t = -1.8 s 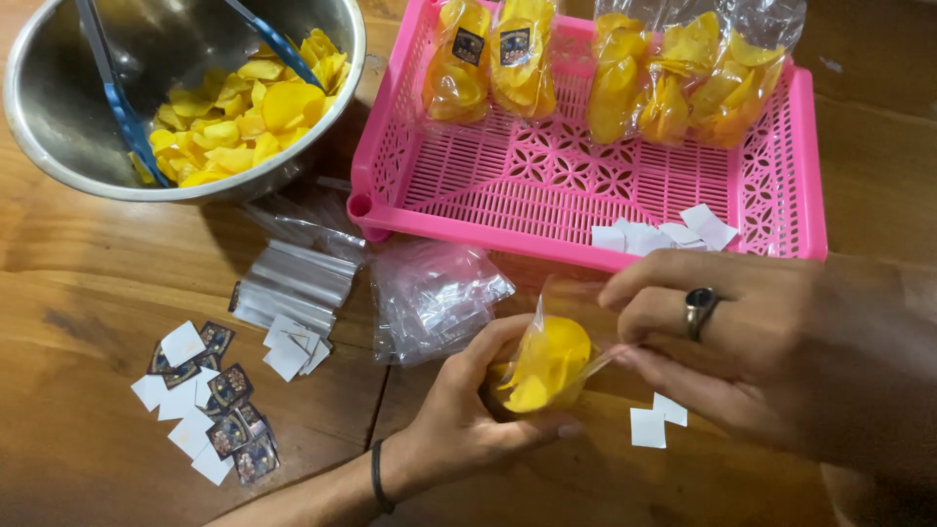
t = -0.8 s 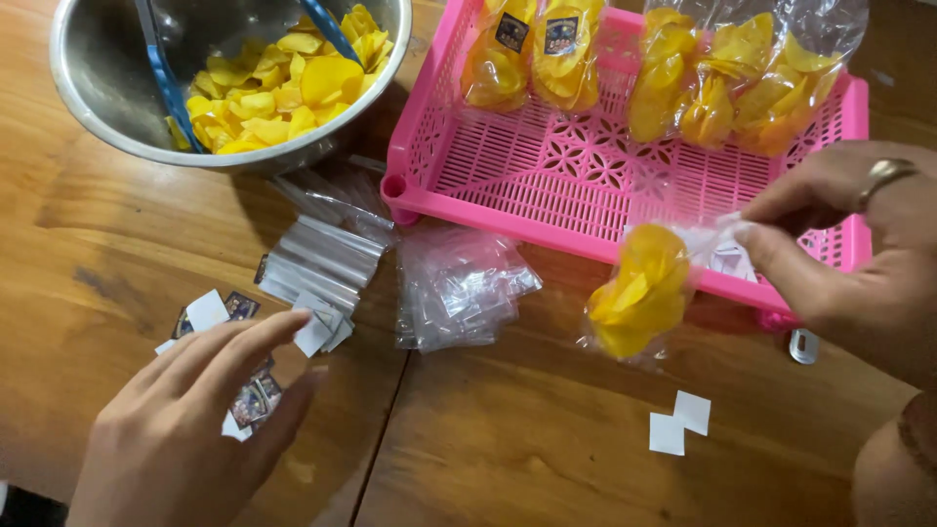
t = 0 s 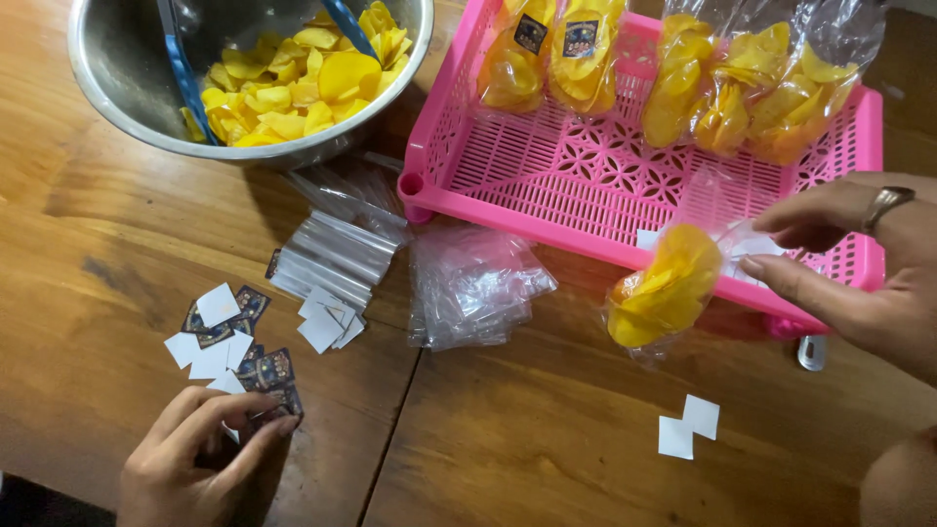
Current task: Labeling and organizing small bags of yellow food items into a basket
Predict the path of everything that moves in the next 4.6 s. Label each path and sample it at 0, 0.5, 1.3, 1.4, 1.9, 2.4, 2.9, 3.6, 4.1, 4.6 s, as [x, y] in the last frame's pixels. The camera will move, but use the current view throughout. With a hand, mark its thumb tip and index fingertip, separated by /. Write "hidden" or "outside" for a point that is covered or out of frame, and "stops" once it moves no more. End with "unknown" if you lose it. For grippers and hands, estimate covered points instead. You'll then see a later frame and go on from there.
black printed label sticker: [278, 405] [278, 405] [329, 387] [401, 370] [541, 342] [548, 346] [547, 348] [543, 362] [631, 370] [696, 317]
black printed label sticker: hidden hidden hidden [393, 386] [503, 384] [294, 395] [327, 388] [328, 379] stops
left hand: [292, 413]/[278, 415] [274, 422]/[254, 415] [319, 367]/[298, 367] [397, 353]/[372, 352] [532, 334]/[530, 323] [368, 374]/[366, 345] [384, 362]/[385, 351] [534, 362]/[538, 367] [550, 382]/[537, 394] [556, 388]/[538, 400]
right hand: [743, 266]/[755, 225] [795, 285]/[804, 237] [773, 270]/[798, 263] [681, 301]/[700, 288] [536, 361]/[545, 304] [553, 359]/[557, 316] [557, 360]/[560, 319] [547, 385]/[525, 387] [630, 378]/[623, 352] [711, 321]/[688, 281]

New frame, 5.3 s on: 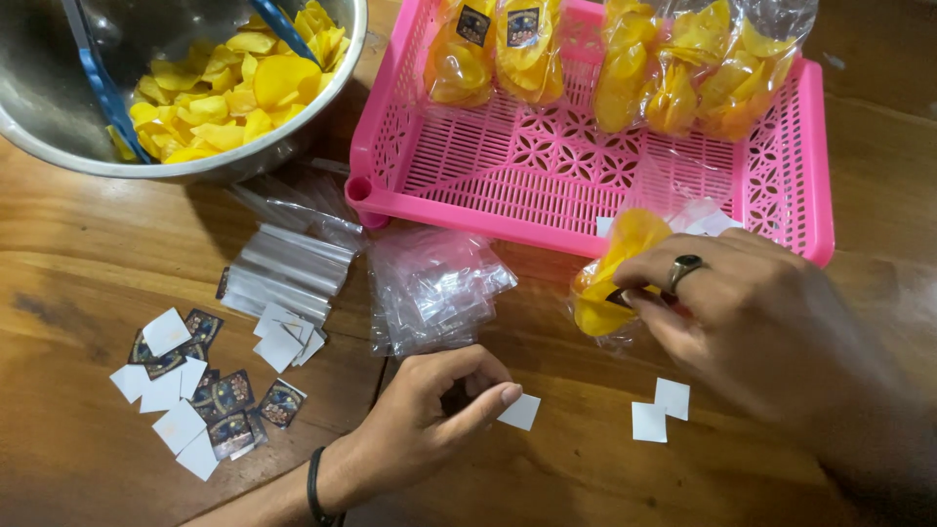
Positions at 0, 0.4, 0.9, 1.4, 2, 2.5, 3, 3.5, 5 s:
clear bag of yellow chips: [618, 271] [618, 271] [618, 271] [618, 271] [618, 271] [618, 271] [618, 271] [651, 276] [619, 331]
black printed label sticker: [621, 297] [620, 305] [621, 306] [637, 305] [625, 315] [621, 296] [633, 295] [627, 296] [596, 370]
white square sticker backing: [518, 411] [520, 411] [512, 390] hidden hidden hidden hidden hidden hidden
left hand: [516, 390]/[500, 404] [517, 390]/[502, 404] [548, 390]/[549, 358] [613, 317]/[607, 324] [614, 325]/[615, 324] [617, 342]/[628, 327] [613, 345]/[620, 313] [620, 342]/[591, 305] [663, 412]/[640, 330]
right hand: [638, 301]/[618, 279] [638, 293]/[629, 274] [639, 290]/[635, 277] [668, 283]/[658, 270] [644, 318]/[647, 291] [637, 300]/[653, 292] [670, 234]/[713, 219] [692, 250]/[707, 247] [688, 301]/[622, 277]

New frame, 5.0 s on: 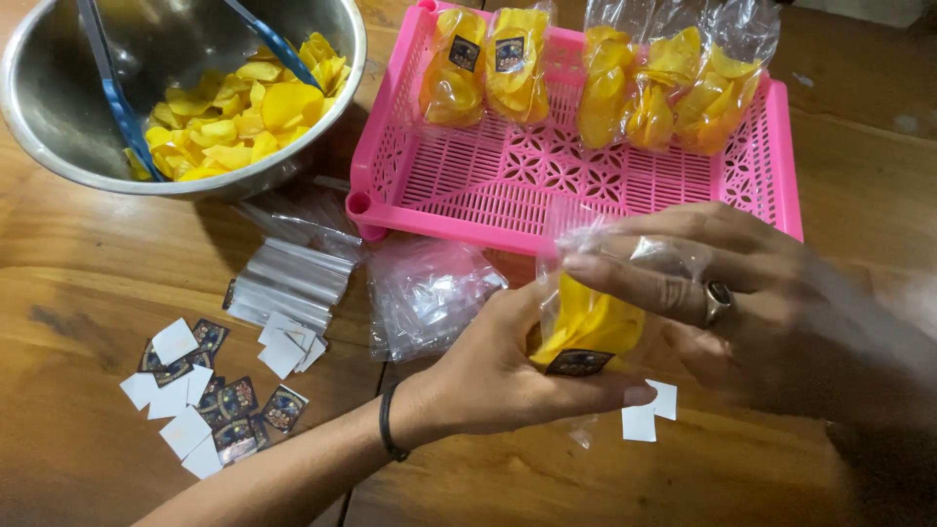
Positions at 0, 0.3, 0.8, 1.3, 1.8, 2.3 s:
clear bag of yellow chips: [589, 316] [590, 324] [590, 317] [611, 369] [620, 369] [620, 377]
black printed label sticker: [578, 362] [579, 377] [575, 370] [587, 409] [597, 424] [596, 438]
left hand: [638, 396]/[617, 323] [634, 402]/[617, 318] [632, 397]/[614, 314] [643, 477]/[644, 388] [643, 482]/[633, 392] [647, 481]/[633, 386]
right hand: [659, 295]/[595, 272] [651, 338]/[605, 275] [637, 348]/[597, 269] [628, 282]/[613, 312] [649, 329]/[616, 276] [638, 335]/[591, 284]

